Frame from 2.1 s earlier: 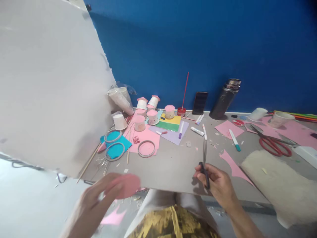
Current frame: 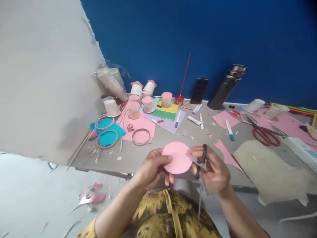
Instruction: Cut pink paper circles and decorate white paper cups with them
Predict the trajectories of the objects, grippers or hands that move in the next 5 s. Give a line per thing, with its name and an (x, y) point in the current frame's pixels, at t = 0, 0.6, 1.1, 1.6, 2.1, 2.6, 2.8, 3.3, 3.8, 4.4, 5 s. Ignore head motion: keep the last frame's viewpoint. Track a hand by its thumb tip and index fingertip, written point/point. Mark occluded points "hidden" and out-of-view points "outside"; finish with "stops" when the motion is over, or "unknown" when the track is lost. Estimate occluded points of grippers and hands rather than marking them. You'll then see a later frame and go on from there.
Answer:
pink paper circle: (177, 157) (177, 155) (176, 156) (177, 156) (174, 158) (176, 155) (176, 154) (176, 152) (180, 152) (174, 149) (165, 142)
black-handled scissors: (202, 175) (193, 155) (188, 149) (192, 148) (190, 146) (195, 144) (197, 145) (204, 143) (203, 143) (196, 144) (187, 158)
left hand: (175, 158)/(179, 158) (173, 152)/(185, 155) (182, 157)/(184, 155) (178, 155)/(184, 157) (183, 159)/(181, 163) (184, 160)/(180, 164) (181, 158)/(178, 163) (178, 156)/(175, 162) (163, 145)/(169, 150) (172, 154)/(172, 156) (163, 145)/(164, 141)
right hand: (191, 162)/(190, 155) (185, 156)/(187, 154) (185, 157)/(186, 154) (185, 153)/(187, 150) (181, 155)/(183, 150) (182, 153)/(185, 148) (183, 152)/(186, 149) (188, 151)/(190, 148) (189, 151)/(193, 147) (182, 153)/(188, 147) (179, 164)/(179, 165)

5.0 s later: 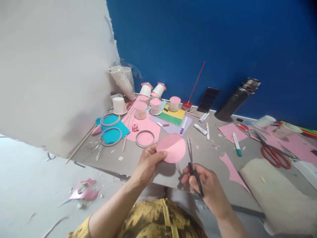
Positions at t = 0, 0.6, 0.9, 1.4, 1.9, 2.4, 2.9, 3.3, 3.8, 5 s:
pink paper circle: (171, 148) (166, 145) (168, 147) (171, 149) (171, 150) (171, 150) (172, 150) (171, 150) (170, 150) (179, 148)
black-handled scissors: (193, 169) (188, 182) (186, 181) (186, 180) (185, 179) (185, 179) (184, 179) (184, 179) (184, 179) (201, 153)
left hand: (169, 152)/(170, 147) (163, 149)/(164, 143) (166, 151)/(167, 146) (167, 153)/(169, 149) (166, 153)/(164, 153) (167, 154)/(166, 153) (167, 150)/(166, 152) (167, 151)/(165, 152) (167, 151)/(167, 152) (176, 149)/(172, 150)
right hand: (185, 174)/(183, 175) (182, 192)/(178, 191) (182, 191)/(181, 193) (181, 189)/(184, 197) (178, 188)/(187, 200) (176, 187)/(188, 201) (175, 189)/(187, 201) (176, 186)/(191, 201) (177, 186)/(190, 204) (200, 159)/(206, 161)

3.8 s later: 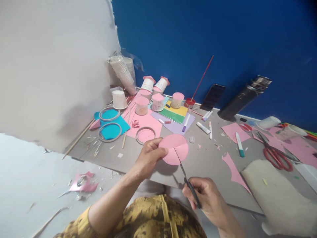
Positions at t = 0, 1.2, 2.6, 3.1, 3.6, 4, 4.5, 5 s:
pink paper circle: (174, 149) (183, 147) (193, 137) (185, 148) (187, 157) (186, 157) (188, 152) (187, 154)
black-handled scissors: (187, 180) (203, 152) (180, 142) stops
left hand: (170, 151)/(170, 151) (180, 149)/(176, 150) (176, 138)/(175, 131) (183, 145)/(176, 150) (188, 150)/(181, 150) (189, 152)/(180, 154) (191, 148)/(182, 157) (188, 152)/(181, 154)
right hand: (179, 187)/(192, 205) (203, 158)/(208, 161) (197, 141)/(193, 143) (190, 144)/(194, 153) (192, 151)/(205, 159) (190, 152)/(198, 161) (188, 153)/(186, 135) (185, 157)/(183, 141)

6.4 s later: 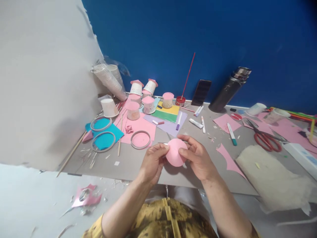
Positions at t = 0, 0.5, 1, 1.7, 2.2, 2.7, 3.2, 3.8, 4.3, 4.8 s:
pink paper circle: (176, 152) (179, 159) (180, 153) (178, 159) (178, 155) (174, 129) (176, 132) (177, 136) (177, 138) (177, 139)
white glue tube: (196, 124) (196, 124) (196, 124) (196, 124) (196, 124) (198, 118) (194, 128) (193, 132) (193, 133) (194, 134)
left hand: (171, 146)/(168, 152) (179, 153)/(172, 160) (181, 154)/(178, 156) (177, 154)/(175, 158) (177, 146)/(173, 151) (176, 120)/(174, 124) (178, 126)/(176, 130) (181, 131)/(177, 134) (182, 134)/(179, 137) (183, 136)/(179, 138)
right hand: (180, 149)/(179, 137) (180, 156)/(178, 138) (181, 150)/(184, 140) (182, 151)/(182, 145) (182, 146)/(185, 149) (199, 121)/(198, 121) (195, 131)/(193, 125) (194, 134)/(193, 129) (195, 135)/(192, 131) (195, 136)/(192, 133)

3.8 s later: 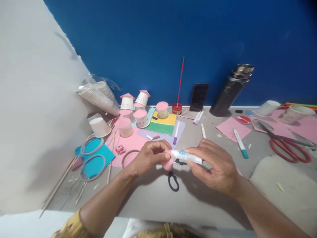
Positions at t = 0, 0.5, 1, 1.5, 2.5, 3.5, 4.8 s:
pink paper circle: (168, 162) (169, 163) (169, 165) (170, 164) (172, 169) (175, 154) (178, 166)
white glue tube: (187, 157) (187, 158) (188, 160) (194, 154) (187, 154) (202, 154) (198, 163)
left hand: (173, 156)/(170, 158) (174, 159)/(172, 161) (176, 160)/(173, 163) (175, 161)/(171, 162) (176, 163)/(171, 165) (175, 151)/(177, 155) (178, 166)/(178, 164)
right hand: (188, 159)/(185, 155) (190, 161)/(184, 157) (191, 161)/(185, 159) (196, 156)/(192, 151) (177, 163)/(180, 164) (196, 136)/(194, 150) (182, 159)/(188, 165)

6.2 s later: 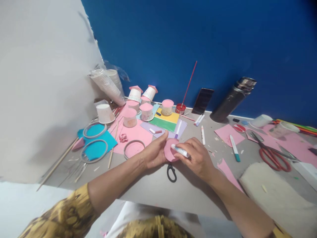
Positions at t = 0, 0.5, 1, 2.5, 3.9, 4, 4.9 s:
pink paper circle: (171, 150) (172, 152) (174, 150) (174, 151) (179, 144) (180, 143) (179, 148)
white glue tube: (181, 151) (179, 152) (184, 149) (187, 149) (187, 145) (188, 144) (185, 147)
left hand: (169, 129)/(179, 143) (175, 144)/(175, 146) (172, 146)/(172, 152) (175, 142)/(179, 140) (183, 148)/(184, 140) (184, 150)/(184, 141) (176, 148)/(181, 154)
right hand: (176, 152)/(175, 148) (176, 151)/(177, 150) (180, 146)/(183, 148) (182, 148)/(183, 149) (182, 144)/(184, 144) (184, 142)/(185, 143) (180, 147)/(181, 147)

